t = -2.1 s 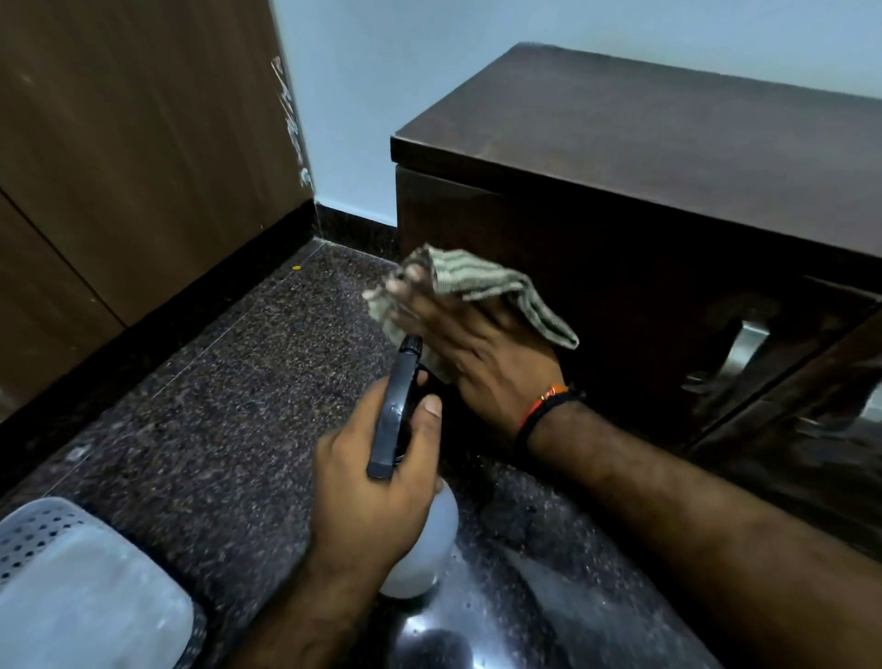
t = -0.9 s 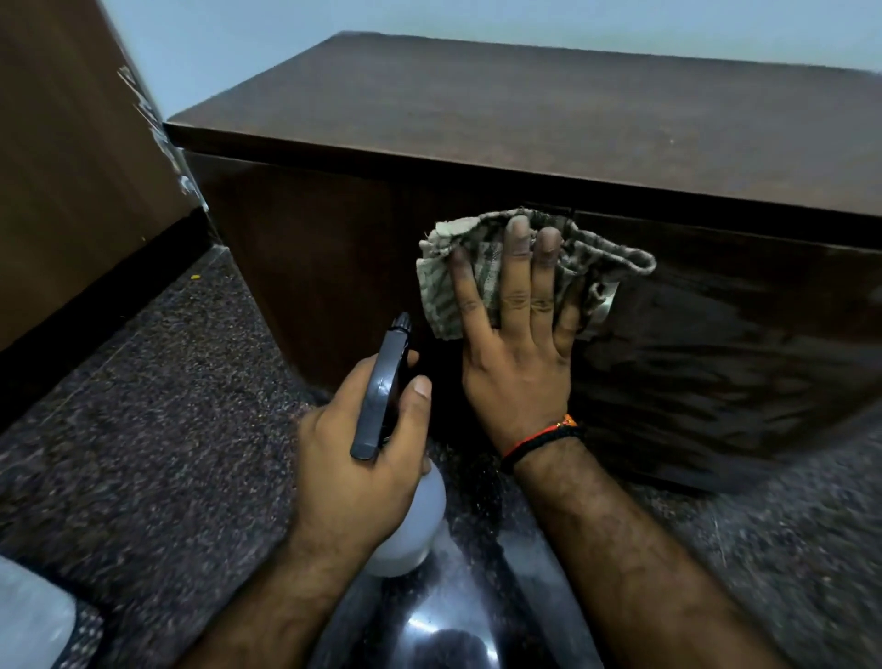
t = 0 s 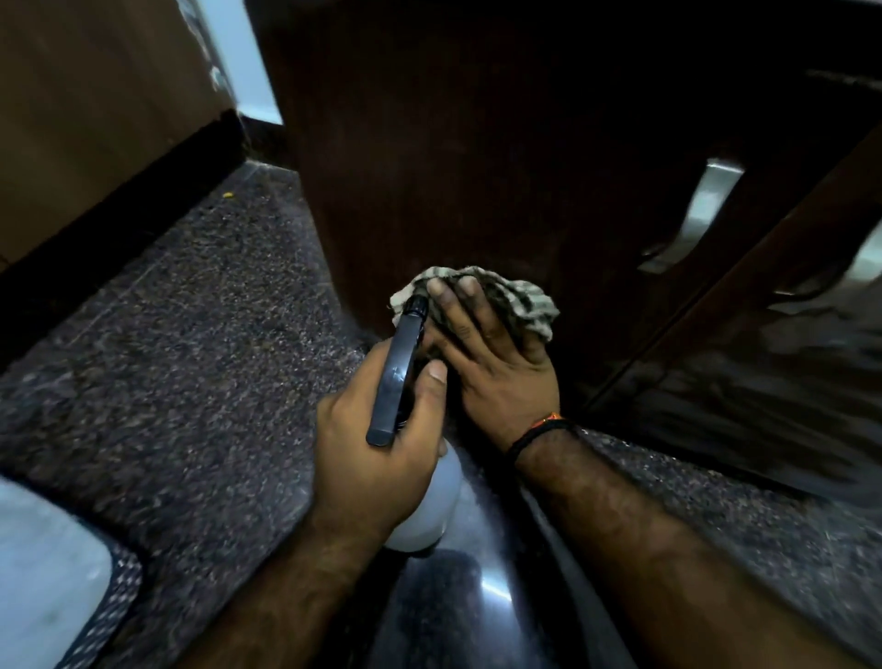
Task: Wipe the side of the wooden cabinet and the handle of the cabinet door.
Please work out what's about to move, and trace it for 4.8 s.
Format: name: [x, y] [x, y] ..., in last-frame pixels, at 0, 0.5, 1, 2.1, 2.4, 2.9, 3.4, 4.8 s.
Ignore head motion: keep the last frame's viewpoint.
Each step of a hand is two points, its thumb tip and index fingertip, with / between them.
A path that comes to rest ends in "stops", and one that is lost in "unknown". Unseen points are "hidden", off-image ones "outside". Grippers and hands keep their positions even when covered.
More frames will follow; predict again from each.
green and white striped rag: [489, 292] [387, 301] [557, 366] outside outside outside outside [881, 447]
white spray bottle with black nozzle: [433, 490] [334, 505] [512, 547] outside outside outside outside outside
left hand: [431, 362]/[429, 385] [317, 368]/[330, 358] [495, 392]/[493, 358] outside outside outside outside outside/[859, 451]
right hand: [458, 343]/[429, 296] [385, 382]/[351, 354] [568, 427]/[511, 401] [851, 302]/[826, 174] outside outside [854, 284]/outside [797, 457]/[848, 424]

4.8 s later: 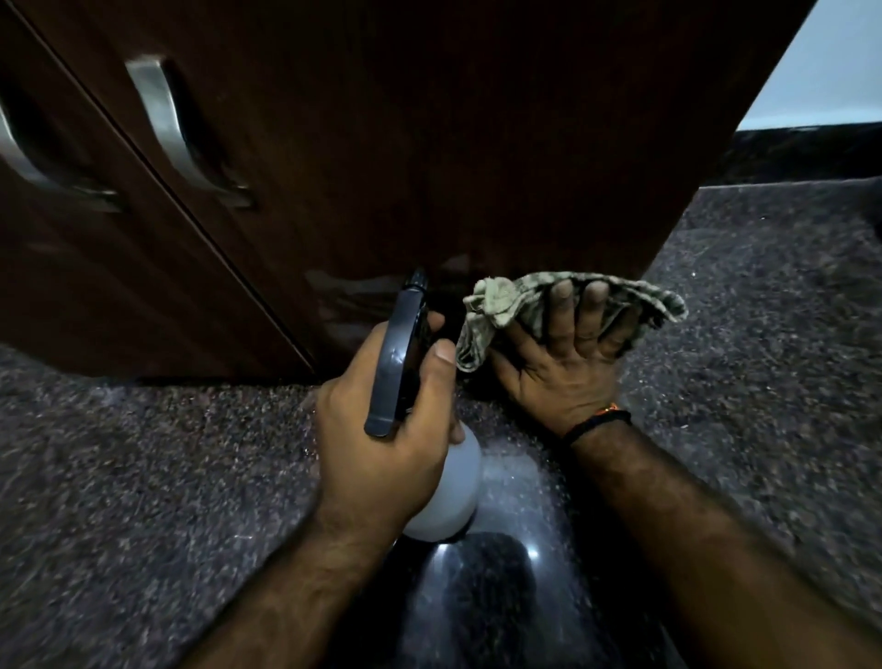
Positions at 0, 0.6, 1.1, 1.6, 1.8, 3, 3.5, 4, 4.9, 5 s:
green and white striped rag: [540, 303] [419, 261] [447, 320] [583, 321] [567, 293] [200, 68] [322, 241] outside [244, 271] [262, 281]
white spray bottle with black nozzle: [452, 476] [333, 472] [360, 491] [494, 484] [463, 487] [37, 515] [29, 530] outside outside [8, 534]
left hand: [434, 340]/[434, 317] [298, 334]/[316, 333] [326, 356]/[339, 345] [481, 342]/[481, 325] [446, 340]/[448, 315] outside outside outside outside outside
right hand: [489, 339]/[503, 293] [355, 321]/[340, 261] [430, 363]/[380, 342] [576, 362]/[506, 346] [524, 344]/[492, 307] [206, 222]/[139, 195] [312, 317]/[290, 308] outside [223, 350]/[194, 338] [259, 352]/[198, 343]

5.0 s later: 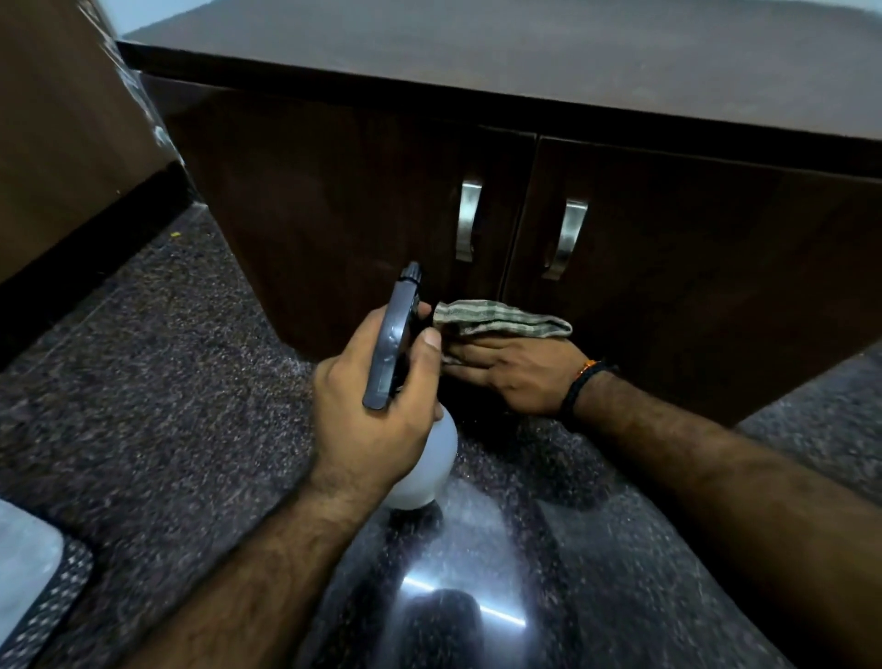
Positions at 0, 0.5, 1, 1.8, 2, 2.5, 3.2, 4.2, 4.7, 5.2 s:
green and white striped rag: [496, 319] [503, 374] [519, 345] [549, 226] [624, 213] [860, 282] [710, 420] [612, 410] [515, 377] [331, 272]
white spray bottle with black nozzle: [430, 455] [461, 476] [462, 479] [583, 512] [656, 515] [762, 543] [729, 533] [610, 500] [464, 463] [376, 429]
left hand: [423, 328]/[424, 305] [455, 369]/[451, 353] [460, 369]/[453, 372] [586, 357]/[566, 324] [659, 362]/[650, 329] [784, 409]/[761, 376] [735, 434]/[714, 409] [604, 409]/[592, 384] [450, 372]/[442, 349] [347, 336]/[354, 337]
right hand: [482, 370]/[432, 351] [482, 415]/[441, 397] [509, 392]/[455, 359] [566, 284]/[529, 226] [671, 260]/[644, 193] [855, 332]/[874, 268] [702, 455]/[684, 422] [582, 446]/[552, 417] [482, 416]/[450, 384] [337, 301]/[310, 259]

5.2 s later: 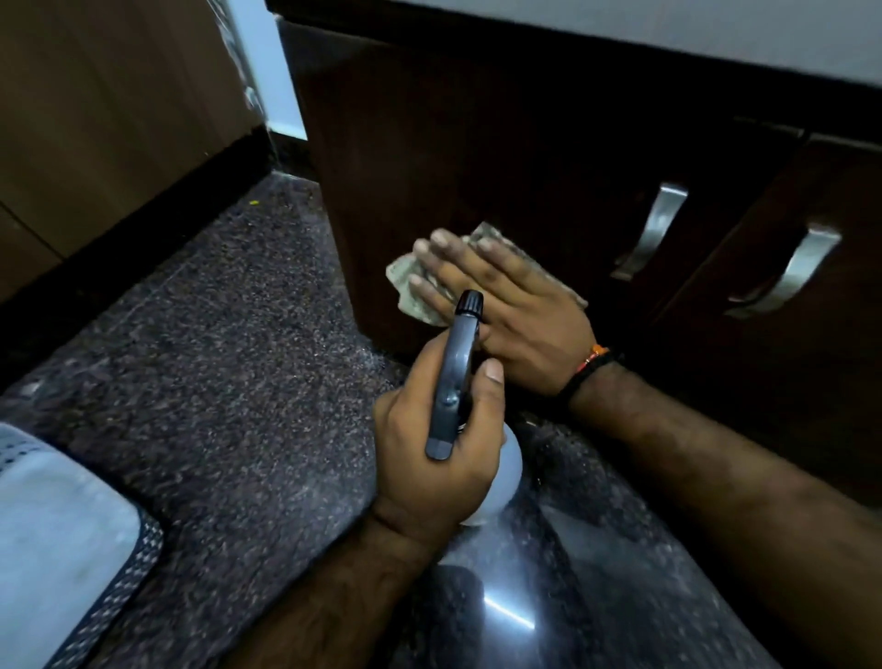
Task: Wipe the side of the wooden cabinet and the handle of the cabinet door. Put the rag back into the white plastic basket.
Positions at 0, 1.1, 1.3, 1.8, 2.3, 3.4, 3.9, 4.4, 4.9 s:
green and white striped rag: [448, 273] [284, 125] [316, 186] [433, 165] [546, 154] hidden hidden hidden hidden
white spray bottle with black nozzle: [500, 472] [295, 380] [304, 406] [407, 438] [636, 583] hidden hidden hidden hidden
left hand: [480, 360]/[472, 354] [264, 252]/[272, 225] [277, 277]/[285, 252] [385, 269]/[390, 240] [641, 308]/[633, 222] unknown
right hand: [450, 306]/[427, 256] [284, 182]/[229, 106] [314, 236]/[267, 185] [459, 208]/[403, 142] [615, 202]/[562, 113] unknown

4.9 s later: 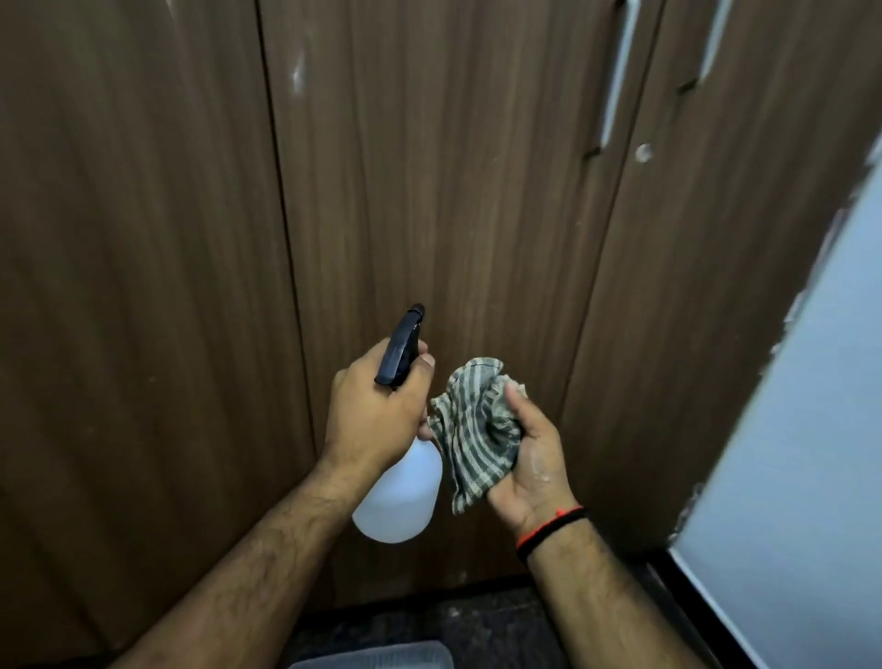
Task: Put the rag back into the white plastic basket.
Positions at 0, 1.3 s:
green and white striped rag: [475, 430] outside
white spray bottle with black nozzle: [401, 480] outside
left hand: [422, 354]/[431, 356] outside
right hand: [501, 383]/[459, 385] outside

